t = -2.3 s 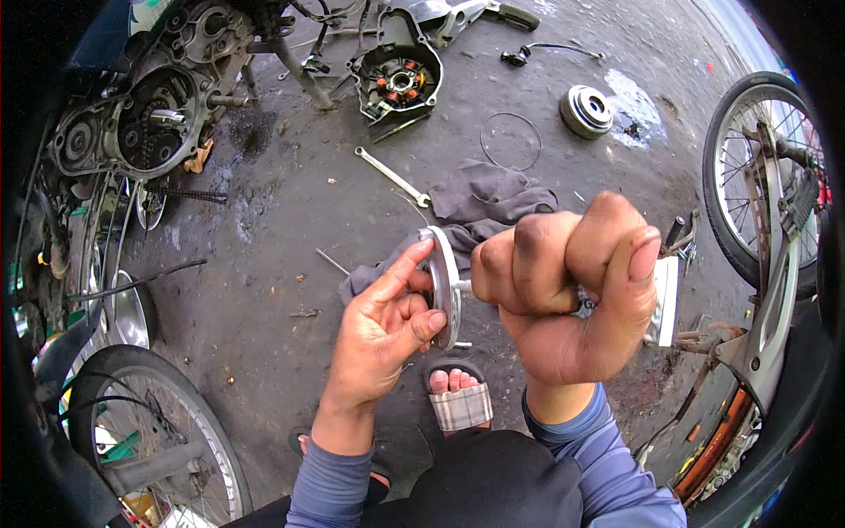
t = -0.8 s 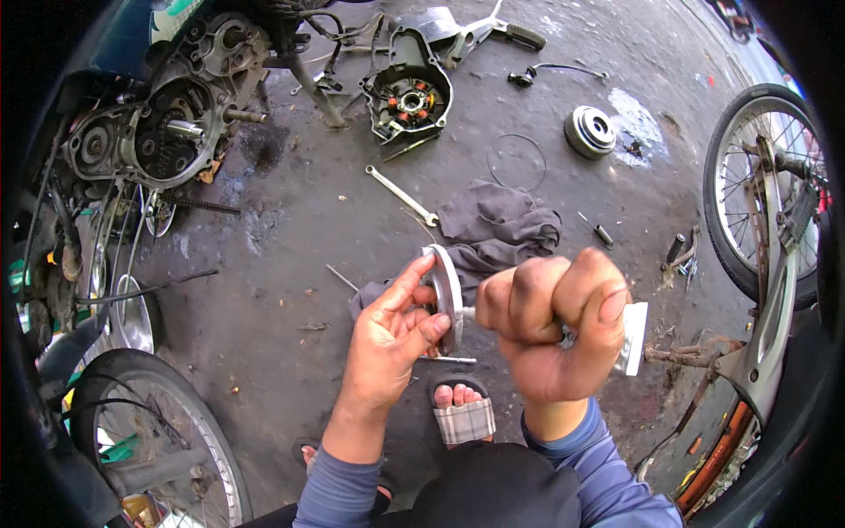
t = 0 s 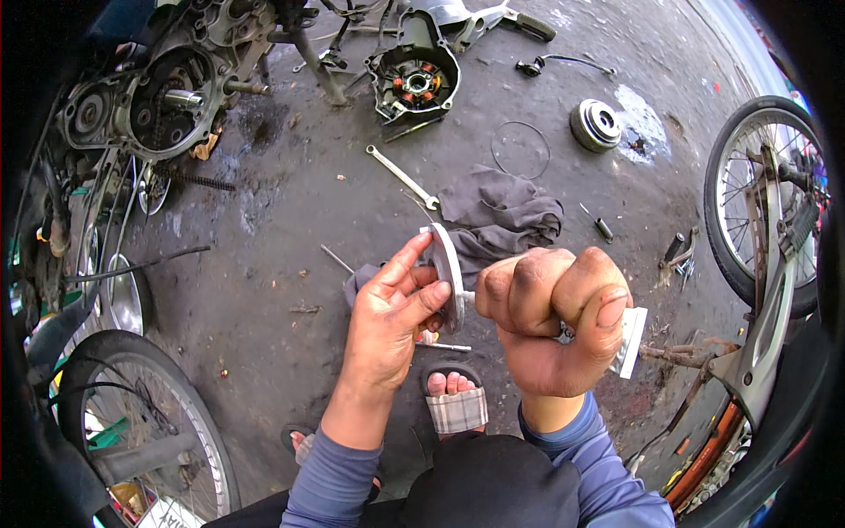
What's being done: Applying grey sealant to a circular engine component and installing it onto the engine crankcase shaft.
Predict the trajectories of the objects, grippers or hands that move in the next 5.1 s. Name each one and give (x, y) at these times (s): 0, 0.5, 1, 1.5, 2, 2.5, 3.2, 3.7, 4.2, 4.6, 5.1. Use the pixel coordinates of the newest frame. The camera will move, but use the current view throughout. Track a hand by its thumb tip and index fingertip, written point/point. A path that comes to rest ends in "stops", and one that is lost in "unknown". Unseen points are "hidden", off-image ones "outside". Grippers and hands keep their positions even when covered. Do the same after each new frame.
round silver metal plate: (448, 276) (452, 275) (449, 261) (452, 255) (450, 248) (413, 237) (320, 334) (210, 305) (230, 272) (288, 172) (235, 74)
silver sealant tube: (568, 327) (584, 312) (554, 330) (535, 339) (538, 338) (538, 330) (637, 226) (495, 184) (245, 366) stops
left hand: (448, 284)/(430, 236) (454, 280)/(432, 232) (439, 259)/(431, 231) (437, 242)/(434, 225) (426, 230)/(434, 216) (372, 239)/(398, 212) (264, 329)/(290, 284) (206, 316)/(206, 300) (259, 283)/(239, 281) (285, 209)/(319, 166) (291, 85)/(288, 48)
right hand: (627, 302)/(563, 320) (642, 275)/(573, 302) (619, 290)/(555, 307) (608, 299)/(555, 309) (593, 305)/(549, 318) (569, 298)/(546, 314) (651, 235)/(642, 219) (520, 178)/(518, 170) (313, 365)/(316, 358) (333, 169)/(330, 142) (284, 24)/outside

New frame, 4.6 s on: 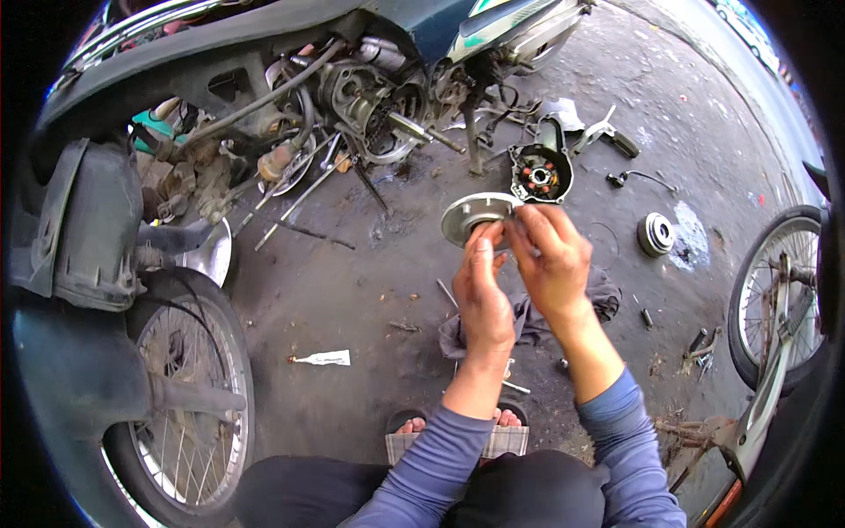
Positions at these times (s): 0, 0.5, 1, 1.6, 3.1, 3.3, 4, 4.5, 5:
round silver metal plate: (481, 218) (485, 143) (459, 143) (433, 151) (396, 129) (392, 128) (382, 122) stops
left hand: (474, 241)/(494, 221) (546, 182)/(519, 145) (480, 189)/(511, 177) (419, 178)/(462, 150) (378, 155)/(423, 125) (373, 151)/(415, 125) (375, 140)/(423, 120) (358, 150)/(408, 123) (351, 151)/(412, 127)
right hand: (514, 228)/(520, 211) (523, 129)/(531, 114) (491, 129)/(507, 121) (464, 133)/(473, 124) (400, 146)/(426, 95) (396, 143)/(424, 91) (385, 137)/(414, 88) (391, 131)/(416, 89) (430, 120)/(437, 113)

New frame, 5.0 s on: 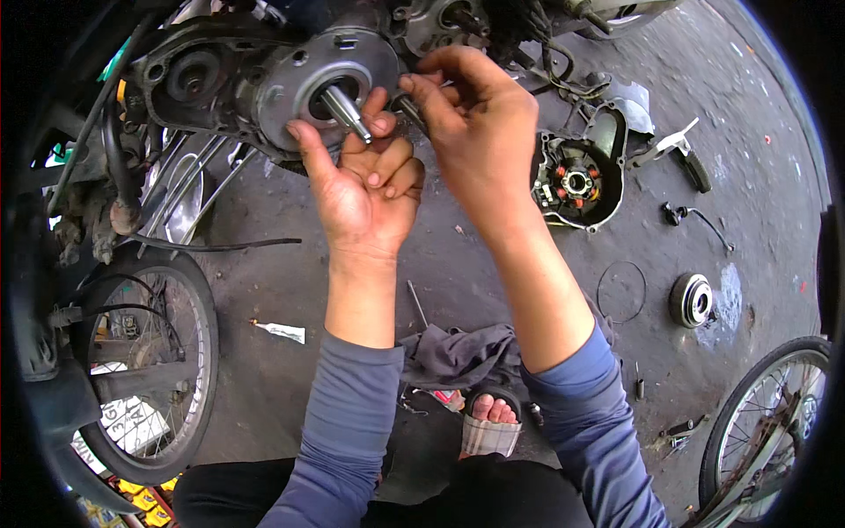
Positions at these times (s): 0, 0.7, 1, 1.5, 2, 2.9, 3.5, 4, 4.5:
left hand: (283, 131)/(383, 92) (310, 158)/(317, 165) (302, 144)/(306, 153) (308, 143)/(319, 160) (296, 146)/(272, 152) (317, 139)/(279, 148) (321, 130)/(279, 142) (341, 134)/(269, 117) (313, 124)/(280, 149)
right hand: (409, 86)/(424, 75) (384, 93)/(411, 87) (379, 87)/(409, 84) (387, 89)/(415, 84) (326, 128)/(360, 63) (375, 115)/(377, 69) (379, 103)/(380, 76) (381, 103)/(380, 82) (400, 101)/(397, 76)

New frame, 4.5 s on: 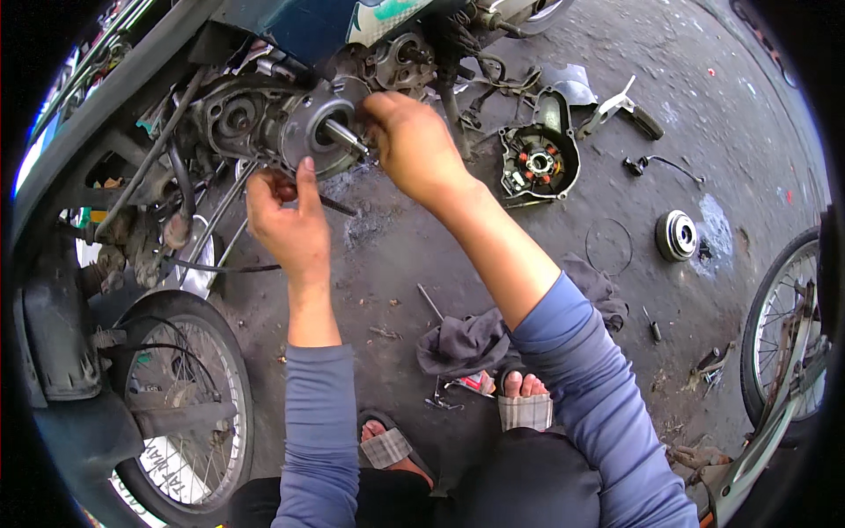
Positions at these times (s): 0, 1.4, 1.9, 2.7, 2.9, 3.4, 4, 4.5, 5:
dark grey rag: (473, 341) (473, 341) (545, 313) (558, 303) (557, 316) (609, 294) (572, 292) (580, 313) (587, 293)
metal bowl of bolts: hidden hidden hidden hidden hidden (260, 166) (260, 166) (270, 163) (278, 227)
left hand: (313, 160)/(290, 184) (375, 323)/(410, 268) (506, 359)/(498, 337) (519, 288)/(524, 295) (529, 309)/(534, 320) (541, 393)/(555, 346) (312, 297)/(311, 289) (288, 198)/(275, 180) (296, 257)/(296, 247)
right hand: (377, 130)/(371, 111) (509, 233)/(517, 229) (528, 347)/(532, 342) (546, 358)/(549, 327) (524, 368)/(558, 306) (677, 303)/(671, 287) (662, 309)/(659, 287) (650, 371)/(648, 363) (664, 289)/(663, 283)

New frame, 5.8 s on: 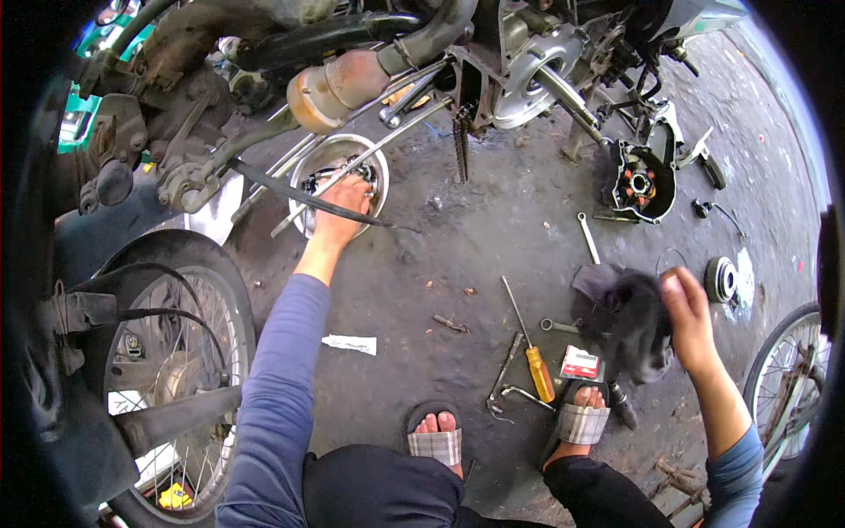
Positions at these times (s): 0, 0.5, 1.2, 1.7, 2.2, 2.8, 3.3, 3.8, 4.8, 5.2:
dark grey rag: (626, 317) (673, 318) (638, 323) (636, 341) (616, 339) (682, 312) (681, 323) (683, 309) (650, 296) (635, 309)
small silver screw: hidden hidden hidden hidden (536, 344) (627, 318) (625, 326) hidden hidden (576, 284)
small silver screw: hidden hidden hidden hidden (534, 357) hidden hidden hidden hidden (580, 287)
left hand: (369, 200)/(367, 192) (364, 194)/(362, 189) (362, 199)/(367, 190) (363, 216)/(362, 212) (534, 349)/(540, 346) (625, 323)/(623, 314) (626, 328)/(628, 317) (633, 331)/(657, 302) (610, 276)/(621, 274) (559, 260)/(579, 249)
right hand: (648, 300)/(653, 299) (745, 353)/(757, 331) (674, 376)/(671, 348) (641, 378)/(638, 355) (586, 377)/(579, 351) (651, 323)/(643, 314) (647, 330)/(641, 302) (665, 309)/(655, 289) (636, 314)/(634, 290) (657, 344)/(652, 321)

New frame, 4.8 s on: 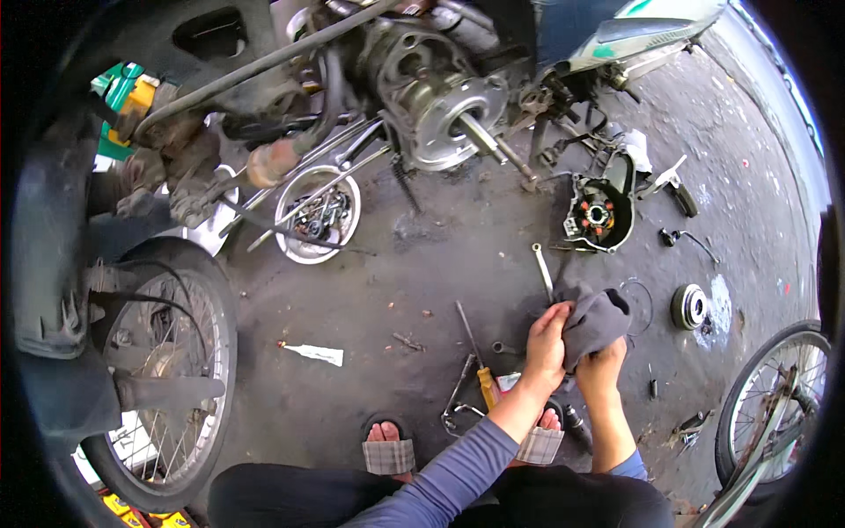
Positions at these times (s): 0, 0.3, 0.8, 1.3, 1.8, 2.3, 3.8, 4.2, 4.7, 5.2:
dark grey rag: (594, 322) (581, 336) (553, 348) stops
yellow-handled screwdriver: (481, 366) (481, 366) (481, 366) (481, 366) (481, 366) (479, 365) (539, 245) (533, 254) (541, 249) (540, 253)
small silver screw: hidden (523, 311) (515, 287) hidden hidden hidden (456, 153) stops
small silver screw: hidden (527, 314) (546, 308) (464, 294) (453, 290) (442, 285) (483, 210) (511, 248) (509, 234) hidden
left hand: (559, 303)/(572, 301) (506, 287)/(528, 277) (484, 273)/(524, 248) (430, 276)/(460, 270) (474, 309)/(486, 309) (436, 260)/(443, 256) (453, 169)/(474, 163) (500, 214)/(518, 212) (495, 199)/(511, 196) (493, 194)/(503, 191)
right hand: (585, 340)/(581, 317) (610, 370)/(605, 347) (527, 298)/(526, 281) (506, 311)/(501, 290) (487, 327)/(490, 319) (491, 402)/(500, 387) (571, 312)/(565, 265) (557, 325)/(572, 279) (589, 310)/(565, 283) (575, 316)/(585, 284)

